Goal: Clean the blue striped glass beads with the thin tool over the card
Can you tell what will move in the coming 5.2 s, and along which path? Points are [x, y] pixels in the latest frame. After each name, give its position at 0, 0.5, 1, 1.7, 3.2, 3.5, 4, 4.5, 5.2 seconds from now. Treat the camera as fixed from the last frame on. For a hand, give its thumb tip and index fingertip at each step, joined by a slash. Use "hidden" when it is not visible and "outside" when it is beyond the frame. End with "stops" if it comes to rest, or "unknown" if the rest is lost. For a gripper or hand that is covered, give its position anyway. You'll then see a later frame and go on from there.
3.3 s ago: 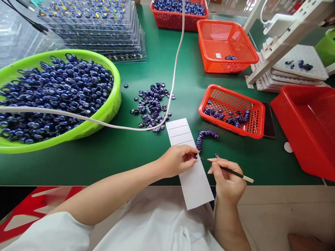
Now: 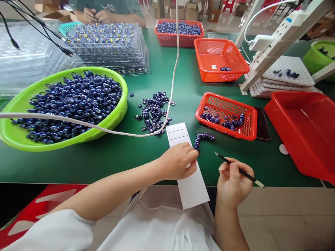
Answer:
black tweezers with pale end: [240, 170] [210, 162] [209, 161] [211, 164] [227, 166] [226, 166] [223, 166] [219, 167] [217, 167]
left hand: [195, 159]/[195, 161] [181, 164]/[183, 165] [178, 170]/[183, 170] [179, 169]/[180, 171] [195, 159]/[196, 151] [193, 157]/[187, 154] [195, 164]/[191, 155] [193, 161]/[195, 155] [193, 161]/[195, 155]
right hand: [233, 164]/[236, 166] [200, 160]/[202, 161] [198, 160]/[201, 162] [200, 162]/[202, 163] [221, 161]/[224, 164] [219, 161]/[223, 163] [215, 161]/[219, 163] [208, 162]/[211, 163] [205, 162]/[208, 162]

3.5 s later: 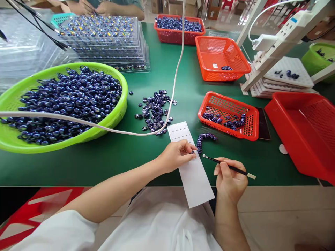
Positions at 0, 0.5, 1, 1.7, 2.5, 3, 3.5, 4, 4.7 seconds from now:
black tweezers with pale end: [229, 167] [227, 167] [223, 168] [220, 168] [218, 170] [215, 174] [218, 169] [217, 168] [225, 169]
left hand: [197, 157]/[190, 154] [198, 165]/[194, 155] [196, 161]/[198, 155] [195, 161]/[198, 156] [195, 160]/[198, 156] [194, 157]/[197, 153] [193, 157]/[197, 154] [192, 158]/[197, 154] [180, 141]/[185, 137]
right hand: [223, 162]/[227, 164] [218, 162]/[222, 164] [211, 163]/[214, 163] [208, 163]/[211, 162] [206, 166]/[207, 164] [205, 169]/[203, 166] [208, 165]/[209, 162] [206, 164]/[206, 162] [215, 164]/[217, 162]

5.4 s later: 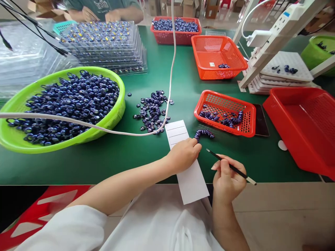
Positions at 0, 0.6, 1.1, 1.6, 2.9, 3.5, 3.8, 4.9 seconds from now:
black tweezers with pale end: [231, 167] [230, 166] [226, 163] [205, 161] [204, 161] [211, 163] [224, 163] [218, 164]
blue striped bead: hidden hidden [188, 148] hidden hidden hidden [188, 155] [191, 156]
left hand: [198, 150]/[196, 152] [192, 152]/[196, 153] [187, 151]/[190, 150] [168, 167]/[181, 165] [170, 166]/[181, 165] [171, 165]/[181, 164] [190, 159]/[193, 155] [192, 160]/[197, 153]
right hand: [224, 160]/[227, 161] [223, 160]/[225, 161] [219, 158]/[221, 158] [194, 159]/[198, 160] [194, 160]/[197, 160] [202, 161]/[204, 162] [216, 159]/[219, 160] [207, 161]/[209, 161]

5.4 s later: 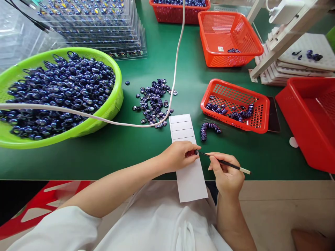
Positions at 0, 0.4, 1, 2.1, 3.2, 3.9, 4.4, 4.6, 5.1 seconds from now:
black tweezers with pale end: [225, 162] [223, 168] [224, 165] [224, 163] [240, 164] [240, 164] [205, 172] [215, 163] [214, 157]
left hand: [197, 157]/[201, 150] [197, 156]/[201, 150] [197, 155]/[201, 150] [197, 155]/[201, 150] [206, 142]/[204, 137] [205, 142]/[204, 142] [183, 142]/[188, 140] [182, 144]/[187, 143] [182, 157]/[187, 157]
right hand: [213, 159]/[214, 158] [211, 164]/[209, 163] [213, 163]/[212, 160] [212, 160]/[212, 157] [231, 159]/[233, 159] [231, 158]/[233, 158] [198, 175]/[195, 170] [206, 165]/[204, 162] [204, 155]/[205, 155]

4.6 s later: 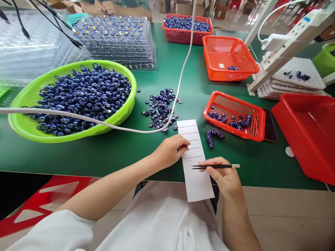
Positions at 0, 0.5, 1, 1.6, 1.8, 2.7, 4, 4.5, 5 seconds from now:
black tweezers with pale end: [216, 166] [215, 161] [215, 160] [215, 163] [217, 163] [229, 164] [230, 166] [223, 169] [223, 167]
blue striped bead: [185, 146] hidden hidden hidden hidden [184, 154] [198, 153] [200, 157] [201, 154]
left hand: [186, 147]/[190, 146] [185, 159]/[189, 160] [183, 162]/[186, 164] [183, 162]/[186, 165] [183, 162]/[186, 165] [185, 159]/[187, 156] [196, 157]/[202, 149] [199, 160]/[206, 151] [202, 159]/[203, 151]
right hand: [208, 167]/[205, 164] [206, 159]/[207, 159] [205, 158]/[206, 159] [205, 162]/[205, 162] [207, 161]/[206, 161] [218, 159]/[220, 160] [219, 161]/[222, 162] [214, 168]/[216, 164] [214, 167]/[216, 164]

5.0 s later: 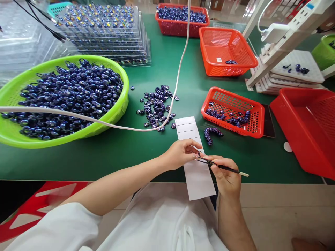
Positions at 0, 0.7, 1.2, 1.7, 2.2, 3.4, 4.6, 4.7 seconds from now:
black tweezers with pale end: [222, 167] [222, 166] [230, 164] [225, 164] [224, 164] [228, 165] [223, 165] [227, 166]
blue striped bead: [199, 153] [197, 155] [197, 150] [197, 151] [197, 151] [196, 151] [196, 151] [192, 146]
left hand: [200, 158]/[202, 149] [201, 161]/[203, 154] [196, 154]/[201, 148] [196, 154]/[201, 149] [195, 154]/[201, 149] [193, 155]/[201, 150] [193, 154]/[200, 149] [188, 148]/[196, 143]
right hand: [213, 167]/[215, 163] [214, 167]/[215, 163] [218, 158]/[221, 158] [214, 160]/[217, 159] [213, 160]/[216, 158] [215, 162]/[216, 159] [212, 162]/[213, 158] [216, 161]/[217, 158]

